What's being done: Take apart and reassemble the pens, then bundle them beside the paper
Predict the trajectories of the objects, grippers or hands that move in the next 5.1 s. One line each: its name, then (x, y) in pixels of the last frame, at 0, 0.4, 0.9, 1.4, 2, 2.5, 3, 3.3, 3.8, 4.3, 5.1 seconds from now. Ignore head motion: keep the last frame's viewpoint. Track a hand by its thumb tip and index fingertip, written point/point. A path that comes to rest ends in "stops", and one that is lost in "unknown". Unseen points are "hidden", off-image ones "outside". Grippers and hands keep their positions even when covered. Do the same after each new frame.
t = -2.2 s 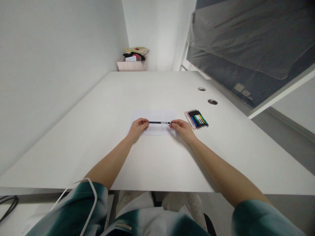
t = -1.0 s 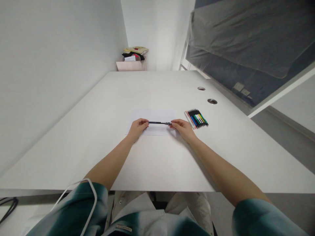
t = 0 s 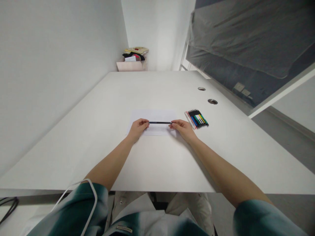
left hand: (149, 124)/(149, 122) (149, 123)/(149, 122) (150, 123)/(149, 123) (150, 124)/(149, 123) (151, 125)/(150, 124) (152, 124)/(152, 124) (151, 121)/(146, 129) (151, 120)/(147, 128) (151, 120)/(147, 129) (150, 123)/(152, 125) (152, 124)/(153, 129)
right hand: (171, 124)/(171, 123) (171, 124)/(171, 123) (171, 124)/(171, 123) (171, 124)/(171, 123) (170, 125)/(170, 124) (171, 125)/(169, 126) (169, 124)/(167, 132) (169, 125)/(168, 132) (169, 125)/(168, 132) (166, 129)/(162, 129) (168, 130)/(165, 128)

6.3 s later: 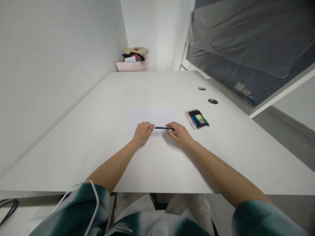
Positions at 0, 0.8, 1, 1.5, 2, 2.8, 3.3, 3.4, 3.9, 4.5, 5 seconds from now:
black pen barrel: (164, 128) (165, 127) (165, 127) (170, 126) (172, 122) (166, 124) stops
thin pen ink refill: hidden hidden hidden (155, 125) (153, 123) (159, 128) (165, 128) (165, 129) (165, 131) (165, 129) (164, 128)
small pen tip cone: hidden (153, 127) (153, 126) (148, 124) (147, 123) (152, 126) (152, 125) (152, 125) (152, 125) (153, 126) (151, 129)
left hand: (153, 125)/(152, 132) (155, 128)/(156, 126) (154, 128)/(155, 127) (148, 125)/(150, 125) (147, 124)/(149, 124) (152, 127)/(154, 128) (151, 128)/(153, 126) (151, 127)/(154, 126) (160, 133)/(161, 131) (153, 128)/(155, 127) (152, 130)/(153, 130)
right hand: (167, 131)/(165, 128) (168, 129)/(164, 127) (168, 129)/(164, 127) (174, 127)/(170, 126) (176, 126)/(172, 123) (165, 130)/(163, 128) (169, 129)/(167, 130) (169, 129)/(167, 129) (163, 132)/(161, 132) (167, 129)/(166, 130) (165, 131)/(163, 132)

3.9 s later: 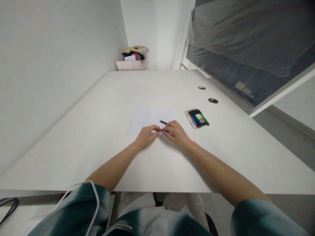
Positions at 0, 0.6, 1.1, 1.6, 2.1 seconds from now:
left hand: (159, 132)/(161, 131) (152, 127)/(154, 126) (151, 129)/(153, 129) (152, 129)/(150, 123) (150, 131)/(144, 121)
right hand: (162, 132)/(160, 132) (167, 128)/(165, 129) (164, 131)/(163, 131) (167, 130)/(166, 125) (169, 132)/(172, 122)

